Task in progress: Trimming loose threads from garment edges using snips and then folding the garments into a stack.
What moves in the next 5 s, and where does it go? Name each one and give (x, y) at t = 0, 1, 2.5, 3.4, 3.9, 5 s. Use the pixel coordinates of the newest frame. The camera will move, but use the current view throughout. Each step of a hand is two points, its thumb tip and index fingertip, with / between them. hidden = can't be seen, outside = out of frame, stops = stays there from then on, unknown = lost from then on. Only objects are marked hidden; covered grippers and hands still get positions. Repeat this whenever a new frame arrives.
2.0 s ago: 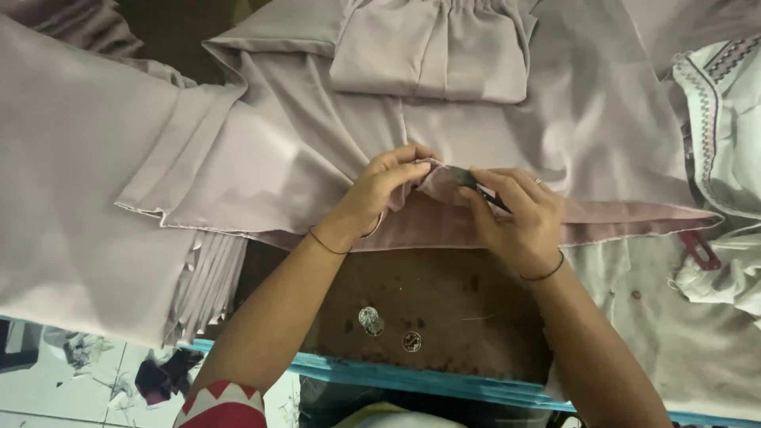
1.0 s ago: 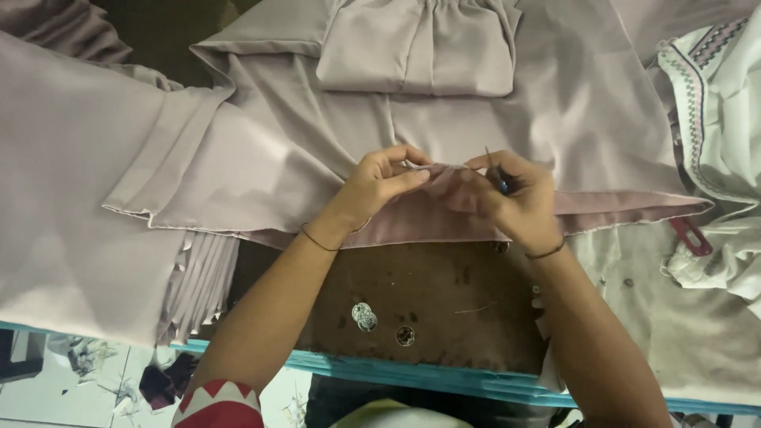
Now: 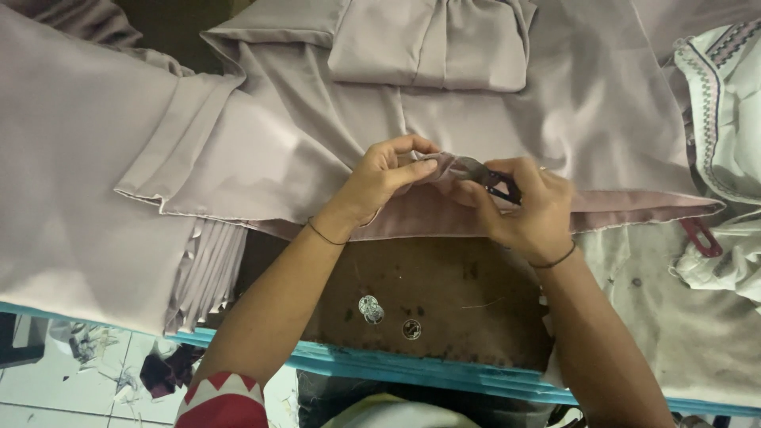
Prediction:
black thread snips: (490, 180) (487, 180) (522, 159) (463, 167) (461, 175) (471, 178)
left hand: (440, 160)/(447, 149) (432, 164)/(443, 157) (416, 148)/(413, 144) (425, 160)/(428, 145) (432, 164)/(452, 151) (427, 167)/(428, 148)
right hand: (466, 181)/(487, 167) (467, 176)/(480, 169) (502, 156)/(516, 125) (482, 171)/(470, 164) (480, 179)/(469, 170) (485, 178)/(475, 168)

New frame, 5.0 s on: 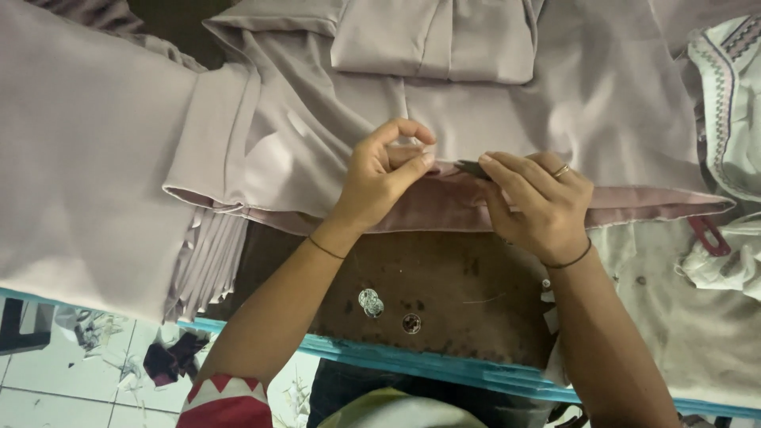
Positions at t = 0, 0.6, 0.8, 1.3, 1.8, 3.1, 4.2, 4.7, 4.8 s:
black thread snips: (476, 170) (487, 175) (478, 176) (472, 177) (462, 173) (507, 166) (527, 160) (502, 180) (503, 181)
left hand: (431, 159)/(433, 139) (432, 154)/(436, 133) (428, 157)/(426, 151) (429, 161)/(433, 148) (431, 159)/(440, 141) (449, 170)/(455, 166) (456, 172)/(461, 174) (446, 159)/(455, 162) (448, 160)/(458, 163)
right hand: (490, 170)/(480, 159) (483, 174)/(486, 163) (479, 176)/(479, 165) (468, 178)/(475, 168) (473, 174)/(471, 171) (484, 179)/(487, 151) (512, 148)/(498, 139) (480, 181)/(489, 162) (483, 181)/(489, 164)

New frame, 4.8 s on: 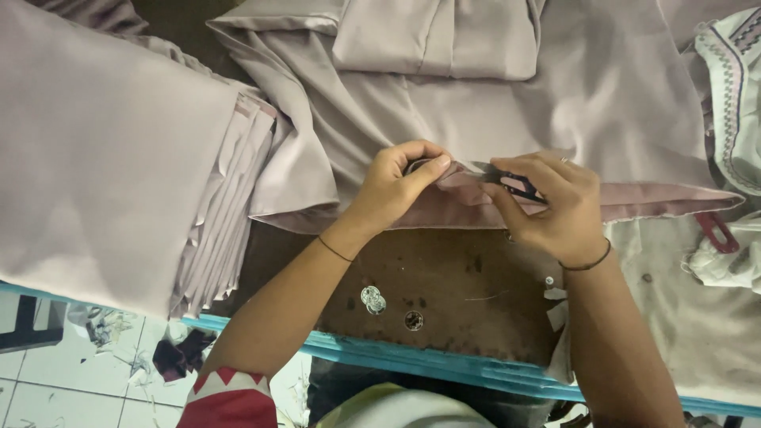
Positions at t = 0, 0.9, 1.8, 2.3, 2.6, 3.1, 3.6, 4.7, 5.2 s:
black thread snips: (504, 178) (514, 190) (487, 178) (504, 175) (495, 176) (481, 176) (512, 175) (566, 147) (538, 153)
left hand: (449, 157)/(458, 161) (455, 166)/(460, 167) (450, 156)/(462, 163) (447, 155)/(460, 161) (448, 153)/(461, 160) (451, 156)/(463, 162) (451, 157)/(462, 158) (384, 102)/(384, 128) (415, 153)/(388, 158)
right hand: (484, 179)/(491, 161) (491, 187)/(491, 178) (482, 178)/(492, 165) (487, 177)/(503, 160) (488, 176)/(500, 164) (476, 177)/(489, 165) (462, 187)/(487, 145) (546, 140)/(550, 144) (512, 156)/(515, 157)

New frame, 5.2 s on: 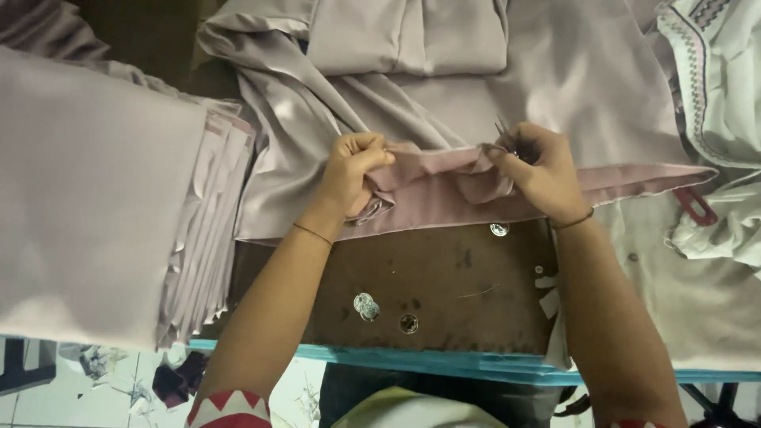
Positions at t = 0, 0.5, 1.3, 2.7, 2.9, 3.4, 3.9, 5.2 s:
black thread snips: (517, 145) (517, 143) (463, 157) (453, 164) (447, 168) (451, 163) (511, 163) (462, 150)
large pale mauve satin garment: (452, 114) (456, 113) (459, 110) (447, 129) (442, 131) (449, 136) (456, 138) (457, 122)
left hand: (395, 157)/(368, 164) (425, 161)/(430, 148) (422, 157)/(437, 160) (422, 152)/(444, 165) (421, 151)/(445, 165) (427, 160)/(446, 164) (428, 166)/(431, 175) (409, 137)/(420, 135)
right hand: (492, 150)/(496, 151) (483, 154)/(487, 152) (461, 157)/(468, 146) (466, 158)/(459, 154) (460, 157)/(452, 160) (460, 160)/(456, 158) (472, 172)/(481, 150) (460, 150)/(468, 141)

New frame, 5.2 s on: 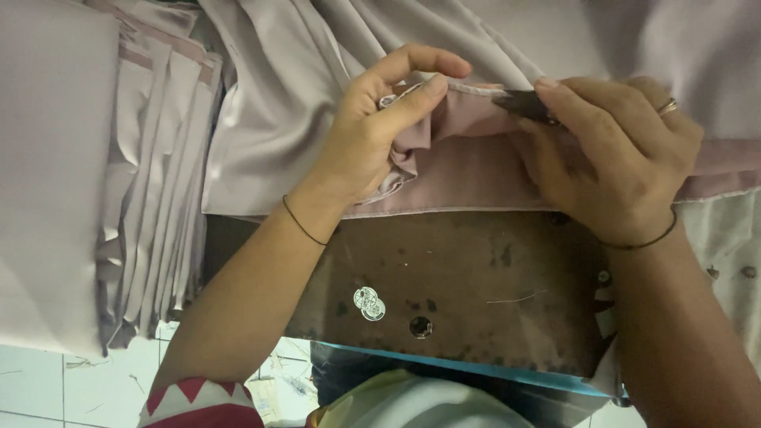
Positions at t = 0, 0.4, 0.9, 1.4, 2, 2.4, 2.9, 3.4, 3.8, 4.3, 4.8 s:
black thread snips: (528, 106) (524, 103) (517, 111) (514, 109) (498, 113) (578, 134) (587, 106) (543, 103) (516, 115) (534, 121) (510, 119)
large pale mauve satin garment: (529, 57) (536, 55) (532, 54) (532, 56) (539, 50) (534, 41) stops
left hand: (444, 82)/(463, 78) (447, 81)/(469, 74) (455, 95)/(481, 89) (457, 92)/(482, 84) (466, 105)/(497, 90) (473, 111)/(486, 90) (454, 91)/(464, 72) (450, 88)/(465, 72) (460, 98)/(478, 80) (460, 99)/(475, 82) (445, 106)/(496, 80)
right hand: (525, 104)/(543, 92) (530, 109)/(534, 96) (513, 118)/(529, 94) (523, 110)/(525, 101) (520, 103)/(505, 110) (521, 124)/(530, 112) (571, 105)/(557, 53) (533, 109)/(548, 68) (521, 115)/(528, 99) (526, 115)/(541, 97) (513, 123)/(522, 108)

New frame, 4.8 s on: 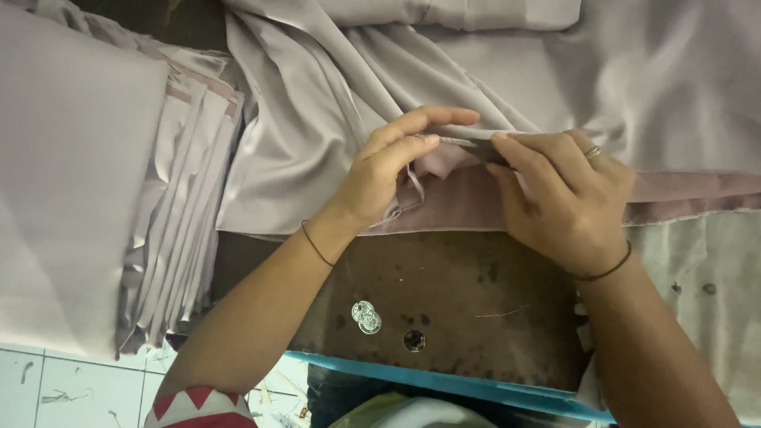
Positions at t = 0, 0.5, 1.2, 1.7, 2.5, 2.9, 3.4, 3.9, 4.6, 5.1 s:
black thread snips: (487, 151) (491, 154) (487, 153) (482, 150) (479, 156) (474, 157) (471, 158) (536, 161) (543, 164) (600, 124)
left hand: (433, 139)/(476, 119) (428, 136)/(475, 113) (430, 140)/(475, 107) (430, 139)/(475, 110) (434, 148)/(479, 116) (433, 149)/(479, 117) (435, 150)/(482, 124) (450, 157)/(472, 116) (445, 143)/(461, 109) (438, 123)/(433, 130)
right hand: (491, 154)/(497, 142) (494, 154)/(497, 138) (496, 151)/(495, 141) (496, 148)/(492, 144) (490, 154)/(486, 146) (488, 156)/(482, 151) (486, 156)/(479, 154) (513, 164)/(503, 146) (490, 152)/(494, 141) (586, 125)/(607, 50)

